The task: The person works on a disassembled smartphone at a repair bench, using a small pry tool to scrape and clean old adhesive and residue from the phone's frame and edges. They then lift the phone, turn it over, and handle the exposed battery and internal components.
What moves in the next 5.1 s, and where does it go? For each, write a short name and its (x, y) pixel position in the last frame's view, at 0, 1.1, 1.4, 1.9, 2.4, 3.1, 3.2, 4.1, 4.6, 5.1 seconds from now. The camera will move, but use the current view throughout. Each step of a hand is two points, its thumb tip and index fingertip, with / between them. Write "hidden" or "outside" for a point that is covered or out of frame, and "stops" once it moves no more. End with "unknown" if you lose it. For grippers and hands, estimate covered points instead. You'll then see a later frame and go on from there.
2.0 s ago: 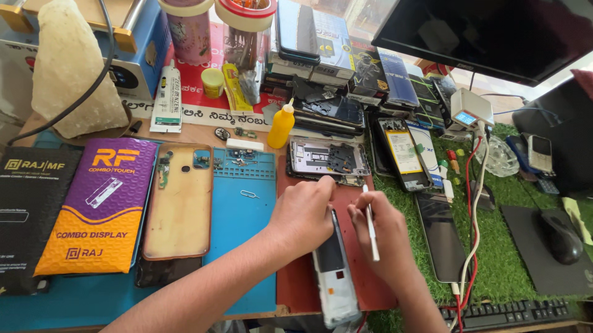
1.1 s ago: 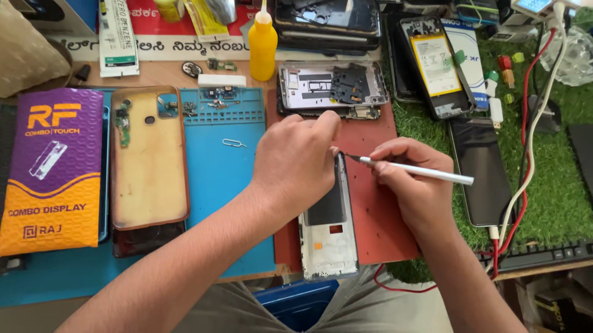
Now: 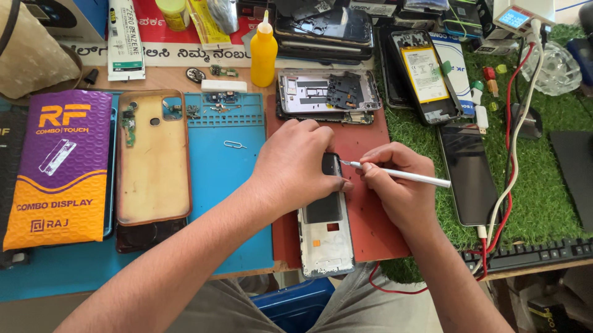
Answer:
silver craft knife: (397, 174) (403, 171) (397, 176) (393, 174) (396, 179) (395, 181) (393, 181) stops

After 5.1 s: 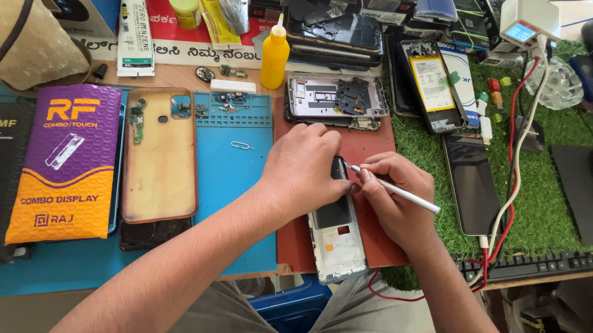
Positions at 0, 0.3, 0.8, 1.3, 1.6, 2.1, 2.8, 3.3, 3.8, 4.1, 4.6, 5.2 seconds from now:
silver craft knife: (392, 187) (393, 187) (395, 188) (398, 187) (394, 190) (388, 182) (398, 180) (395, 177) (391, 181) (393, 184) (396, 184) (404, 183)
left hand: (348, 187)/(328, 154) (349, 186)/(328, 155) (349, 188)/(328, 156) (352, 189)/(329, 155) (351, 187)/(330, 155) (348, 183)/(327, 154) (352, 188)/(328, 151) (348, 186)/(328, 145) (346, 183)/(329, 145) (348, 185)/(330, 143) (352, 187)/(332, 143) (339, 157)/(342, 156)
right hand: (367, 173)/(368, 173) (367, 173)/(368, 173) (369, 175)/(370, 173) (372, 174)/(373, 174) (368, 174)/(370, 173) (364, 173)/(363, 169) (373, 169)/(370, 166) (374, 166)/(369, 161) (367, 173)/(368, 166) (369, 172)/(370, 167) (372, 173)/(372, 166) (381, 168)/(380, 163)

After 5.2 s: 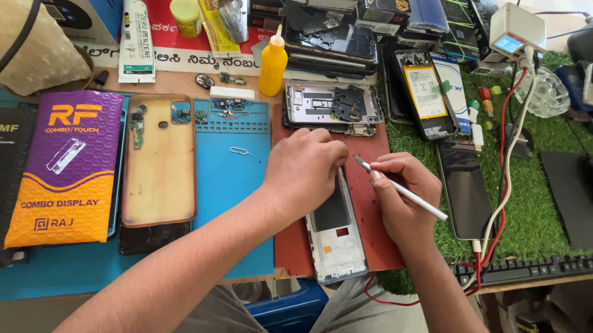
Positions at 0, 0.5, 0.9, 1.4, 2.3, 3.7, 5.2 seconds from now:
silver craft knife: (399, 188) (398, 194) (395, 194) (395, 193) (394, 194) (390, 198) (397, 194)
left hand: (336, 163)/(339, 162) (326, 163)/(332, 153) (328, 160)/(333, 145) (342, 148)/(335, 147) (329, 166)/(336, 149) (332, 166)/(337, 152) (329, 167)/(334, 154)
right hand: (377, 173)/(376, 169) (371, 179)/(370, 176) (370, 178)/(368, 175) (369, 177)/(368, 173) (370, 177)/(369, 174) (364, 179)/(367, 176) (372, 176)/(371, 174)

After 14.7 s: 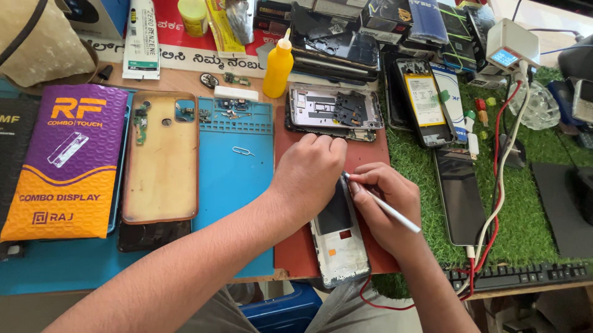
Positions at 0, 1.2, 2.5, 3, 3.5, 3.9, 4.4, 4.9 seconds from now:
silver craft knife: (382, 203) (380, 206) (389, 200) (387, 197) (394, 190) (401, 190) (406, 192) (404, 194)
left hand: (328, 171)/(333, 159) (326, 172)/(332, 160) (325, 170)/(332, 159) (326, 170)/(333, 159) (324, 166)/(332, 156) (341, 140)/(331, 143) (325, 164)/(329, 164) (333, 172)/(337, 166)
right hand: (359, 187)/(359, 182) (357, 192)/(358, 184) (366, 186)/(364, 181) (365, 182)/(364, 177) (377, 167)/(367, 163) (390, 164)/(372, 162) (398, 165)/(379, 163) (396, 166)/(377, 163)

